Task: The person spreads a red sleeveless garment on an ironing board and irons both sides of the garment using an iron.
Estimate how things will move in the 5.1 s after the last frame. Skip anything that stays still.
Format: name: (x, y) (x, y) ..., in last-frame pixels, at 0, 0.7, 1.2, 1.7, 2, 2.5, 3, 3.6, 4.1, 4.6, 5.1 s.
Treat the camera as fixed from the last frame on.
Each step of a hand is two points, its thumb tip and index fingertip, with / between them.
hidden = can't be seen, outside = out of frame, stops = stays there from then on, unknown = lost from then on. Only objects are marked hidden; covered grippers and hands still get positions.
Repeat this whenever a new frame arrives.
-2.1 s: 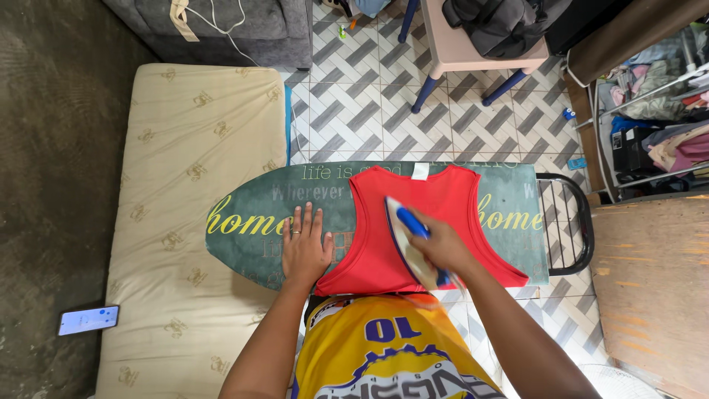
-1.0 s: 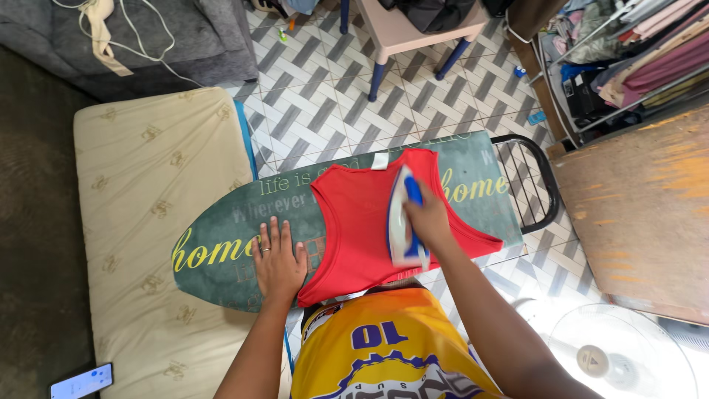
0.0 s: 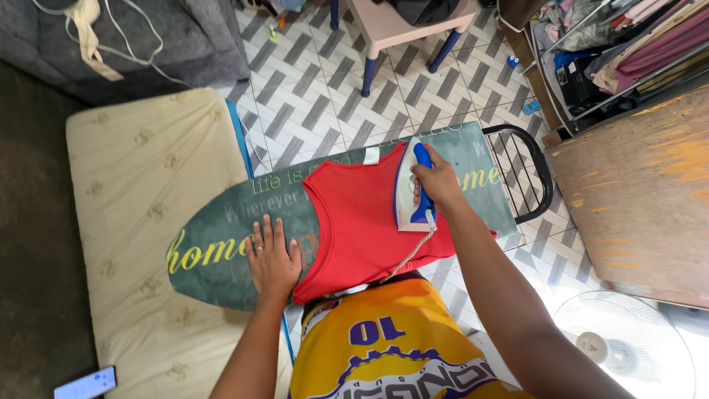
blue and white iron: (414, 188) (415, 221) (414, 230) (411, 252) (389, 258) (369, 266) (355, 279) (346, 278) (390, 240) (374, 259) (370, 222)
red sleeveless garment: (370, 223) (378, 223) (379, 226) (380, 222) (377, 215) (379, 210) (379, 211) (380, 211) (390, 207) (380, 213) (385, 216)
left hand: (293, 242)/(277, 219) (301, 296)/(287, 292) (298, 298)/(289, 297) (296, 298)/(289, 294) (291, 308)/(266, 307) (307, 307)/(309, 303) (304, 311)/(306, 305) (304, 307)/(305, 301) (297, 306)/(292, 300) (303, 290)/(306, 284) (336, 251)/(336, 244)
right hand: (415, 172)/(420, 148) (408, 211)/(400, 182) (412, 229)/(390, 204) (415, 261)/(379, 249) (398, 265)/(358, 262) (377, 271)/(342, 272) (360, 287)/(321, 283) (348, 285)/(311, 277) (385, 243)/(358, 219) (375, 264)/(342, 247) (357, 220)/(344, 194)

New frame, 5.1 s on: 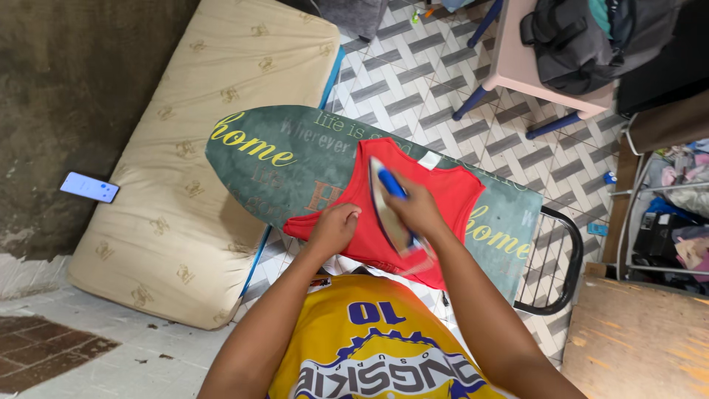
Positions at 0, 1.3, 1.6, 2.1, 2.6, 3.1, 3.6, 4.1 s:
blue and white iron: (395, 207) (406, 197) (444, 262) (459, 301) (475, 291) (538, 310) (554, 284) (559, 294)
left hand: (351, 213)/(354, 208) (348, 211)/(356, 207) (379, 226)/(386, 215) (416, 245)/(420, 212) (411, 240)/(415, 208) (455, 260)/(458, 227) (476, 268)/(483, 236) (391, 192)/(392, 182)
right hand: (387, 197)/(390, 170) (405, 189)/(411, 160) (446, 255)/(459, 227) (464, 308)/(478, 272) (482, 311)/(482, 273) (561, 312)/(564, 286) (581, 276)/(586, 257) (529, 236)/(542, 220)

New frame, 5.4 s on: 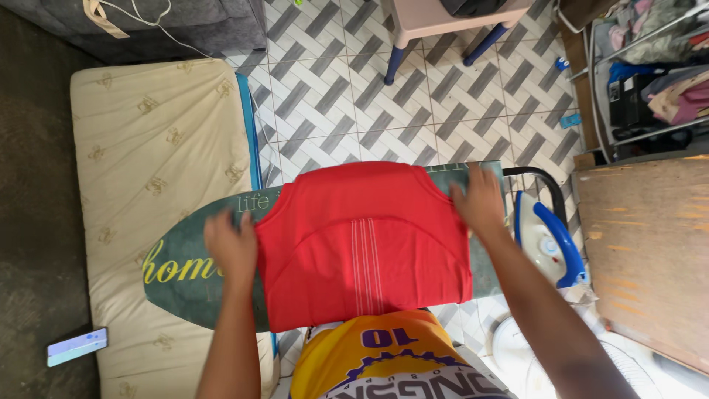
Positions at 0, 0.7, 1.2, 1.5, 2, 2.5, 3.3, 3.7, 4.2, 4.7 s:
left hand: (248, 216)/(232, 213) (253, 254)/(245, 269) (257, 318)/(257, 319) (263, 312)/(259, 312) (244, 224)/(236, 218) (261, 309)/(254, 296) (258, 319)/(260, 313) (255, 319)/(251, 320) (266, 294)/(260, 286) (249, 226)/(243, 221)
right hand: (453, 187)/(471, 163) (458, 218)/(466, 221) (482, 278)/(486, 284) (479, 281)/(481, 280) (469, 197)/(476, 201) (475, 280)/(480, 278) (478, 291)/(479, 293) (486, 281)/(484, 286) (475, 259)/(477, 258) (467, 199)/(471, 205)

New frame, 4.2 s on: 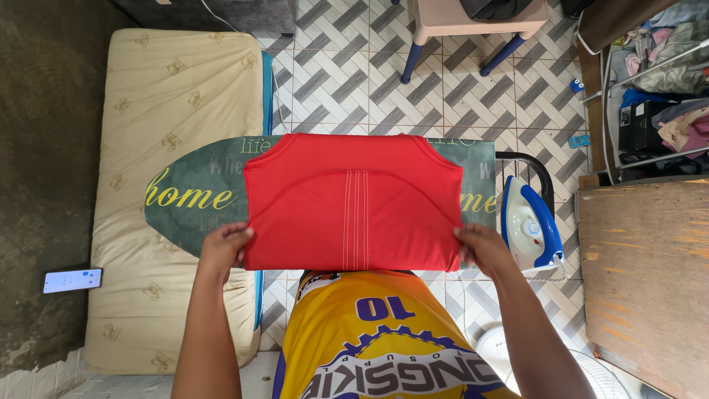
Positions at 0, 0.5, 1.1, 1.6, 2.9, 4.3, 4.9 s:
left hand: (251, 233)/(247, 227) (245, 168)/(240, 164) (323, 244)/(307, 216) (347, 239)/(329, 211) (439, 261)/(434, 218) (443, 265)/(441, 217) (435, 251)/(430, 214)
right hand: (457, 230)/(459, 232) (456, 172)/(460, 179) (386, 240)/(406, 208) (461, 243)/(462, 229) (448, 264)/(450, 264) (472, 249)/(473, 249) (544, 225)/(559, 187)

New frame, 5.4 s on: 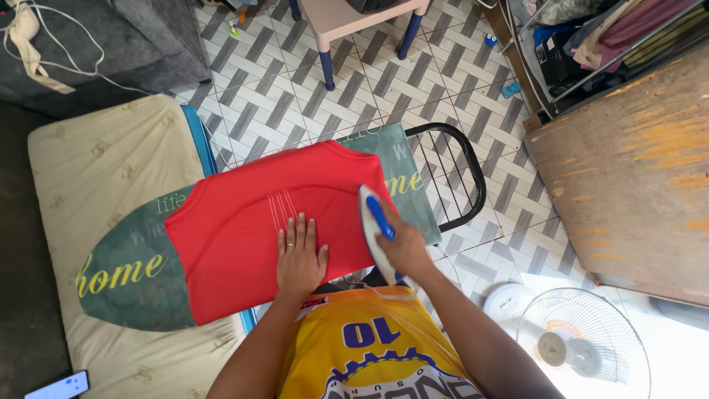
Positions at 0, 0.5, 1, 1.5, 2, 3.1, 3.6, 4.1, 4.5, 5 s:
blue and white iron: (380, 234) (388, 205) (403, 198) (376, 247) (429, 229) (368, 223) (382, 216) (393, 205) (375, 244) (397, 212)
right hand: (373, 232)/(375, 194) (383, 204)/(391, 171) (399, 196)/(407, 165) (375, 261)/(375, 223) (422, 234)/(433, 200) (362, 224)/(361, 185) (379, 220)/(386, 181) (387, 201)/(394, 168) (372, 245)/(371, 205) (391, 213)/(403, 179)

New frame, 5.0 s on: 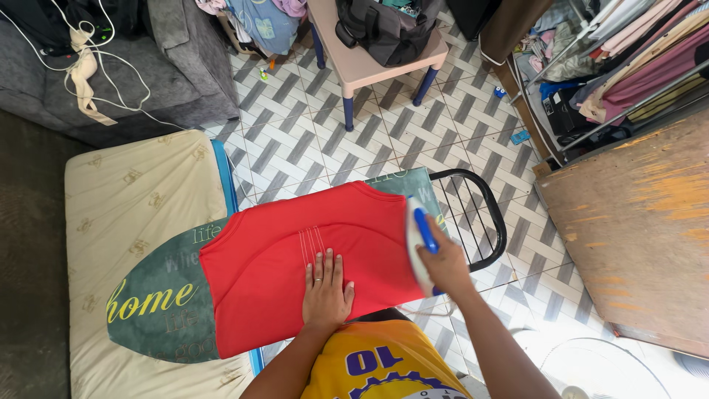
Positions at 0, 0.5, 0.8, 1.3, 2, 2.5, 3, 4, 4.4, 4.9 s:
blue and white iron: (424, 246) (426, 244) (426, 250) (422, 272) (418, 246) (424, 243) (393, 252) (435, 263) (387, 271) (385, 265)
left hand: (351, 283)/(336, 254) (351, 283)/(336, 255) (352, 282)/(336, 254) (351, 280)/(335, 253) (350, 281)/(335, 254) (350, 282)/(335, 255) (329, 280)/(314, 254) (312, 282)/(299, 254) (313, 285)/(299, 257) (312, 290)/(292, 266)
right hand: (419, 248)/(431, 215) (421, 239)/(423, 207) (417, 251)/(431, 218) (422, 274)/(425, 240) (416, 245)/(420, 214) (422, 238)/(432, 210) (388, 249)/(394, 217) (431, 259)/(447, 234) (387, 266)/(399, 239) (380, 260)/(394, 229)

